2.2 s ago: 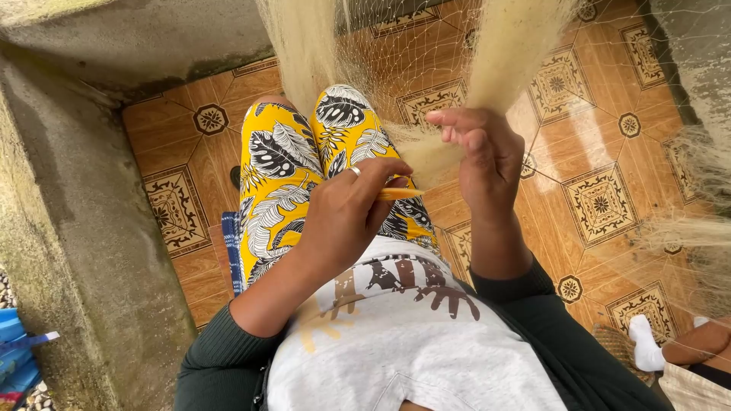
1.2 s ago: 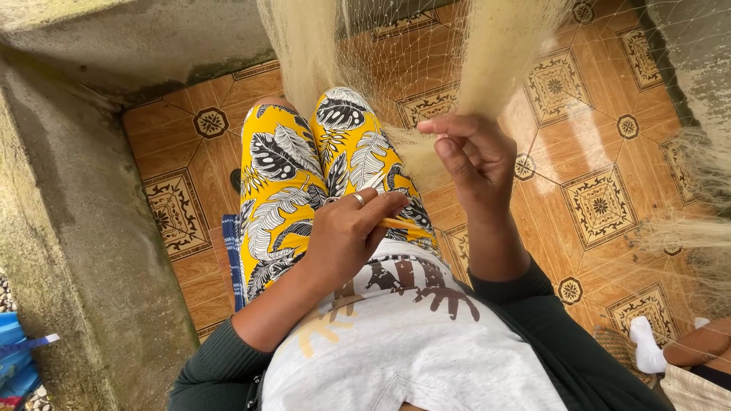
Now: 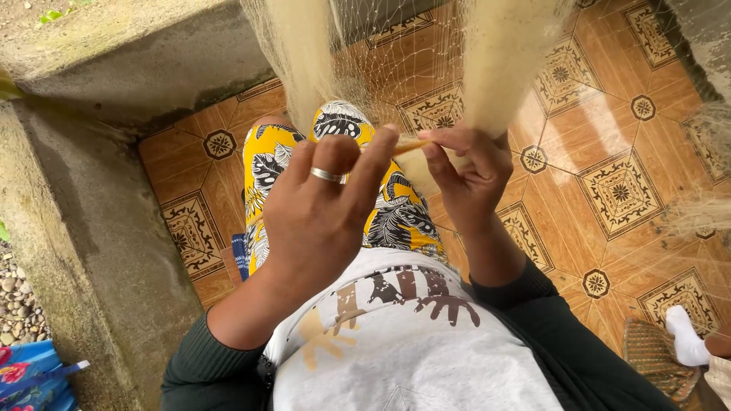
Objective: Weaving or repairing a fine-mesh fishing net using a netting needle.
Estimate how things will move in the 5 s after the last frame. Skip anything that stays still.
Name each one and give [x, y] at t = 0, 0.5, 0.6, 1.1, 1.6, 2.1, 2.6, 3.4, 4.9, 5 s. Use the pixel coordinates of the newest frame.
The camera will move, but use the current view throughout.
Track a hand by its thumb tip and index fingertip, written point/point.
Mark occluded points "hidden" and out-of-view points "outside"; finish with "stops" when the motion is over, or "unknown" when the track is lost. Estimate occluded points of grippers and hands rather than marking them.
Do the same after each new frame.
orange netting needle: [400, 146] [385, 139] [382, 142] [324, 168] [488, 245] [459, 267] [307, 190] [407, 223] [333, 217] [324, 232]
cream fine-mesh fishing net: [497, 74] [489, 83] [490, 82] [465, 79] [474, 41] [473, 52] [481, 57] [480, 66] [490, 64] [490, 64]
left hand: [357, 153]/[387, 126] [382, 133]/[386, 130] [376, 134]/[384, 143] [432, 156]/[466, 130] [529, 316]/[533, 319] [437, 258]/[459, 244] [311, 205]/[297, 202] [419, 185]/[392, 146] [365, 225]/[346, 210] [356, 228]/[325, 234]
right hand: [428, 142]/[427, 139] [419, 142]/[422, 142] [422, 144]/[423, 143] [420, 154]/[446, 184] [457, 149]/[425, 143] [438, 150]/[425, 147] [429, 137]/[425, 135] [420, 138]/[418, 130] [455, 139]/[428, 135] [456, 138]/[430, 134]

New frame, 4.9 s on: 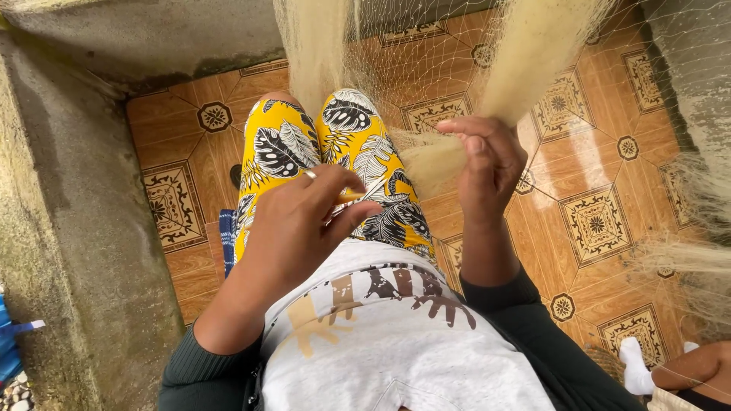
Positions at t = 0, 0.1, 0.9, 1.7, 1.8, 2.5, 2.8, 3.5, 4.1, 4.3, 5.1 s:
orange netting needle: [345, 198] [334, 211] [323, 212] [405, 75] [389, 74] [333, 78] [333, 79] [355, 107] [350, 105] [345, 89] [418, 120]
cream fine-mesh fishing net: [523, 69] [523, 69] [533, 54] [591, 54] [592, 54] [576, 54] [569, 55] [537, 53] [539, 64] [537, 68] [532, 62]
left hand: [377, 209]/[358, 192] [368, 211]/[334, 213] [411, 230]/[394, 240] [443, 88]/[433, 96] [426, 85]/[417, 92] [360, 78]/[360, 88] [360, 75]/[359, 88] [384, 106]/[380, 118] [367, 112]/[344, 56] [330, 106]/[335, 56] [390, 135]/[398, 133]
right hand: [476, 138]/[448, 131] [477, 137]/[451, 130] [475, 124]/[470, 125] [512, 120]/[510, 115] [517, 116]/[516, 111] [508, 102]/[508, 105] [504, 102]/[495, 110] [448, 103]/[450, 100] [450, 121]/[451, 122] [446, 125]/[446, 125] [432, 133]/[432, 130]

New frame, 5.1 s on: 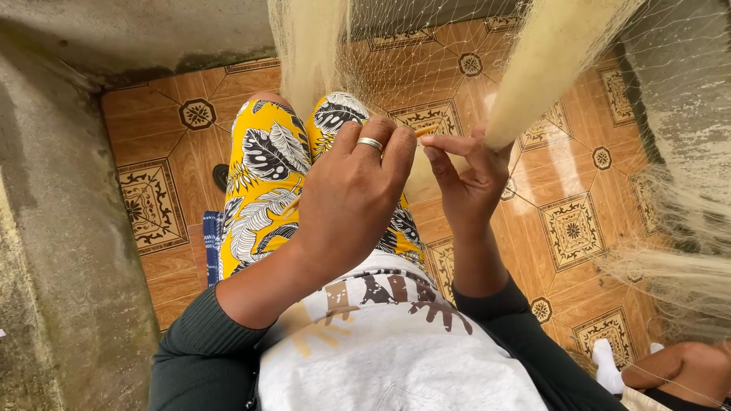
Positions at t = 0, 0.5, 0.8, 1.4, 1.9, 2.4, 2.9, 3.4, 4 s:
orange netting needle: [419, 132] [425, 123] [428, 131] [445, 141] [447, 121] [421, 224] [429, 230] [417, 173] [442, 243]
cream fine-mesh fishing net: [532, 80] [532, 76] [526, 78] [525, 81] [517, 83] [527, 80] [525, 81] [530, 86] [528, 89]
left hand: [390, 146]/[399, 145] [410, 139]/[407, 124] [412, 136]/[416, 132] [434, 146]/[432, 136] [471, 206]/[472, 205] [427, 221]/[442, 196] [428, 202]/[432, 201] [454, 169]/[464, 160] [470, 214]/[482, 213]
right hand: [430, 145]/[430, 141] [430, 146]/[431, 141] [429, 146]/[432, 141] [430, 150]/[435, 145] [431, 148]/[439, 149] [433, 140]/[440, 127] [438, 134]/[440, 133] [451, 173]/[447, 139] [444, 145]/[442, 141]

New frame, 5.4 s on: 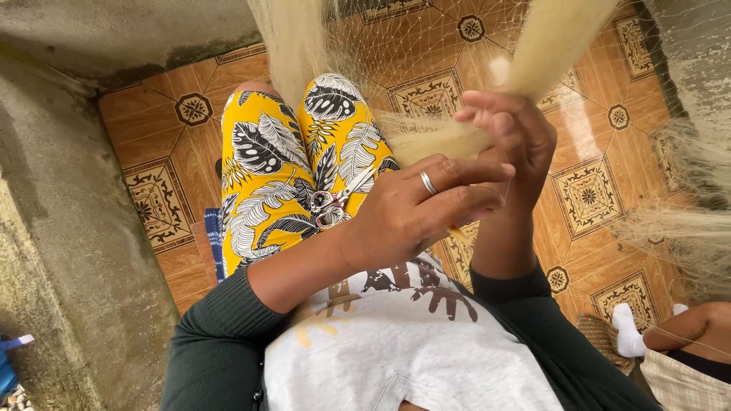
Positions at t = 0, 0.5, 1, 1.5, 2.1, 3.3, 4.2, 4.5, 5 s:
orange netting needle: [453, 233] [459, 234] [369, 223] [402, 114] [434, 106] [524, 211] [343, 68] [172, 29] [259, 87]
cream fine-mesh fishing net: [546, 48] [533, 43] [538, 43] [523, 49] [519, 52] [518, 42] [487, 47] [494, 50] [504, 54]
left hand: [489, 207]/[497, 196] [483, 205]/[484, 195] [410, 201]/[425, 160] [399, 115]/[423, 77] [430, 110]/[411, 105] [541, 319]/[554, 326] [324, 72]/[314, 52] [208, 24]/[147, 28] [257, 92]/[273, 73]
right hand: [506, 115]/[472, 109] [490, 123]/[473, 120] [481, 109]/[473, 111] [457, 104]/[453, 101] [448, 113]/[440, 115] [462, 105]/[454, 100] [466, 94]/[455, 105] [457, 97]/[451, 103] [452, 108]/[448, 105]

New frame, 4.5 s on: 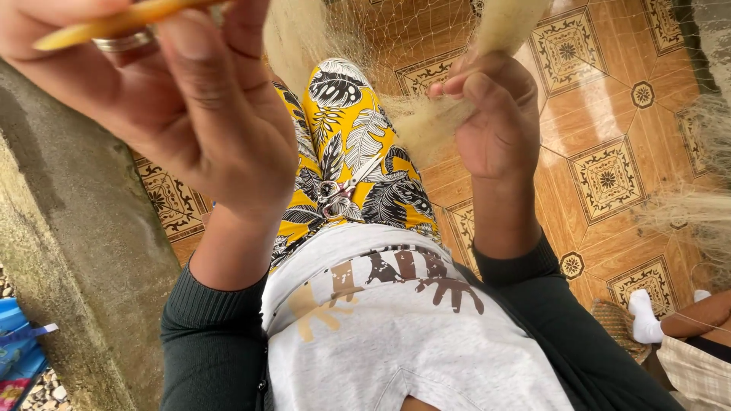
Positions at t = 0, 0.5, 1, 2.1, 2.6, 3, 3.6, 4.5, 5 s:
orange netting needle: [143, 14] [241, 76] [407, 96] [418, 113] [422, 125] [436, 144] [359, 133] [348, 154] [336, 214]
cream fine-mesh fishing net: [508, 25] [519, 29] [511, 31] [515, 36] [513, 35] [513, 27] [497, 17] [482, 40] [487, 39]
left hand: [183, 6]/[113, 13] [233, 83]/[260, 59] [392, 114]/[406, 80] [405, 114]/[397, 112] [427, 133]/[424, 110] [478, 193]/[489, 189] [393, 148]/[359, 84] [364, 149]/[380, 137] [347, 195]/[370, 188]
right hand: [467, 79]/[460, 86] [462, 91]/[457, 88] [464, 92]/[451, 91] [454, 107]/[448, 100] [450, 118]/[445, 109] [446, 100]/[432, 101] [426, 83]/[417, 87] [408, 107]/[411, 94] [413, 102]/[413, 98]

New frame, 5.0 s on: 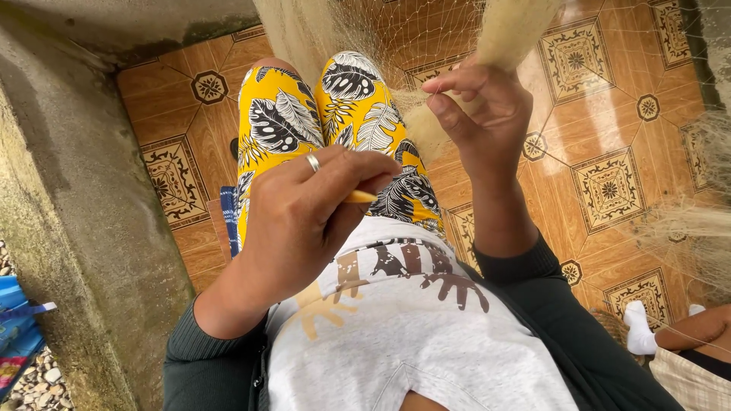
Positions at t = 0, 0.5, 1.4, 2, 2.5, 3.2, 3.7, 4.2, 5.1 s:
orange netting needle: [356, 196] [339, 200] [297, 207] [331, 162] [410, 74] [361, 163] [346, 185] [426, 70] [433, 6]
cream fine-mesh fishing net: [512, 34] [508, 37] [506, 37] [567, 34] [578, 26] [588, 36] [582, 29] [576, 14] outside
left hand: [368, 178]/[392, 172] [349, 189]/[360, 180] [378, 193]/[397, 187] [364, 143]/[380, 136] [450, 76]/[453, 64] [393, 156]/[369, 117] [436, 193]/[438, 189] [460, 60]/[479, 31] [469, 7]/[457, 13]
right hand: [434, 94]/[433, 90] [429, 106]/[426, 104] [422, 114]/[422, 105] [470, 106]/[473, 89] [482, 115]/[479, 114] [509, 104]/[489, 106] [484, 100]/[488, 106] [477, 82]/[482, 83] [479, 35]/[483, 33]

